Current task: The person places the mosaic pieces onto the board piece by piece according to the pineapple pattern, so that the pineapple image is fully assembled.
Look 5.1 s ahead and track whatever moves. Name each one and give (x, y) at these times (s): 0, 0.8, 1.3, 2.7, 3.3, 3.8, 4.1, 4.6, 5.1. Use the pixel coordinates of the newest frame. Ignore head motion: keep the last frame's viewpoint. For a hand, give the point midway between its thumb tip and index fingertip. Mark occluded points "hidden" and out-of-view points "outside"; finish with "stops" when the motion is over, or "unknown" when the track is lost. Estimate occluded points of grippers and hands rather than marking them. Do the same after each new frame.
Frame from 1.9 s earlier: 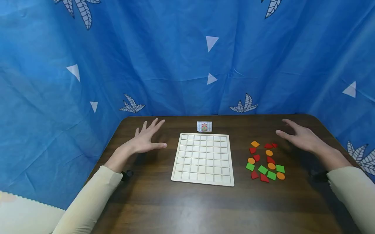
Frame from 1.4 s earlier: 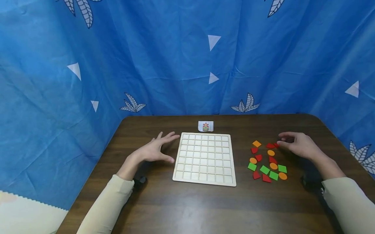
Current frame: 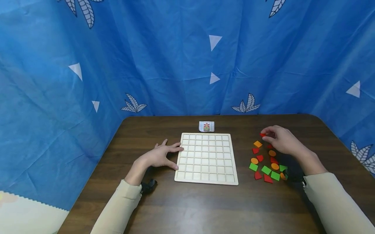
red triangle mosaic piece: (263, 135) (215, 133) (205, 139) (205, 143) stops
red quarter-circle mosaic piece: (270, 146) (270, 146) (270, 146) (270, 146) (270, 146) (270, 146) (270, 146) (272, 146) (255, 138)
right hand: (263, 137) (216, 135) (205, 143) (220, 143) (258, 143) (273, 147) (275, 148) (276, 147) (257, 141)

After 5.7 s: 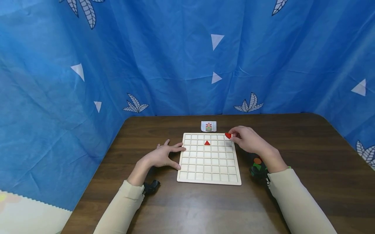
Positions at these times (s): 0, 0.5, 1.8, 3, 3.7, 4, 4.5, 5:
red quarter-circle mosaic piece: (229, 136) (207, 141) (201, 148) stops
orange square mosaic piece: (260, 144) (260, 144) (260, 144) hidden (262, 142) (262, 143) (261, 141) (241, 138)
right hand: (231, 138) (210, 144) (203, 149) (252, 144) (264, 143) (264, 145) (262, 141) (242, 140)

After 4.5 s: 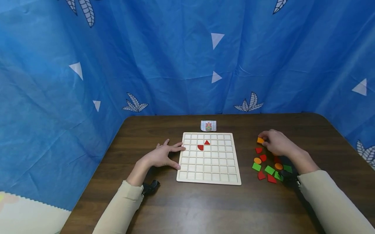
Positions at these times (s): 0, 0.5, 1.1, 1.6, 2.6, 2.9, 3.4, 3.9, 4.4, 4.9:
orange square mosaic piece: (261, 140) (241, 138) (215, 142) (208, 147) stops
red quarter-circle mosaic piece: (258, 150) (258, 150) (258, 150) (258, 150) (258, 150) (258, 150) (258, 150) (258, 150) (258, 149) (252, 144)
right hand: (262, 141) (242, 140) (215, 143) (208, 149) (208, 150) (211, 150) (240, 149) (256, 151) (258, 153) (252, 147)

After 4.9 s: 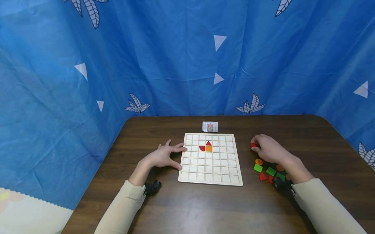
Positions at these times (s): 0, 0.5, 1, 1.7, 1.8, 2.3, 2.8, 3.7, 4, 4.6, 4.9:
red quarter-circle mosaic piece: (253, 145) (233, 142) (218, 144) (215, 148) stops
red quarter-circle mosaic piece: (279, 161) (279, 161) (279, 161) (279, 161) (279, 161) (279, 161) (279, 161) (278, 161) (282, 161) (286, 159) (286, 158)
right hand: (253, 148) (232, 144) (217, 148) (214, 150) (213, 150) (217, 150) (234, 154) (278, 163) (283, 163) (288, 162) (289, 160)

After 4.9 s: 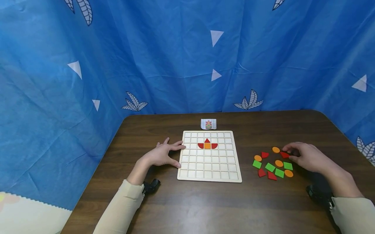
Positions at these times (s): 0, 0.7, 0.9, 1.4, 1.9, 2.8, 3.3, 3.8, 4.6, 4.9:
red quarter-circle mosaic piece: (285, 155) (285, 154) (285, 153) (264, 147) (236, 148) (203, 150) (200, 152) stops
right hand: (288, 156) (287, 157) (287, 155) (264, 151) (237, 151) (202, 153) (200, 156) (201, 155) (224, 161) (244, 156)

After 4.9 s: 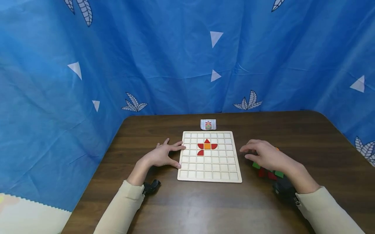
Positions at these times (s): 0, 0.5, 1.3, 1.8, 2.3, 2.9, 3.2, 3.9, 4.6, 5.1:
orange circle mosaic piece: (275, 150) (275, 150) (276, 150) (265, 146) (237, 145) (211, 151) (208, 152) stops
right hand: (244, 156) (271, 151) (277, 152) (264, 148) (237, 147) (210, 152) (208, 154) (209, 157) (236, 164) (260, 172)

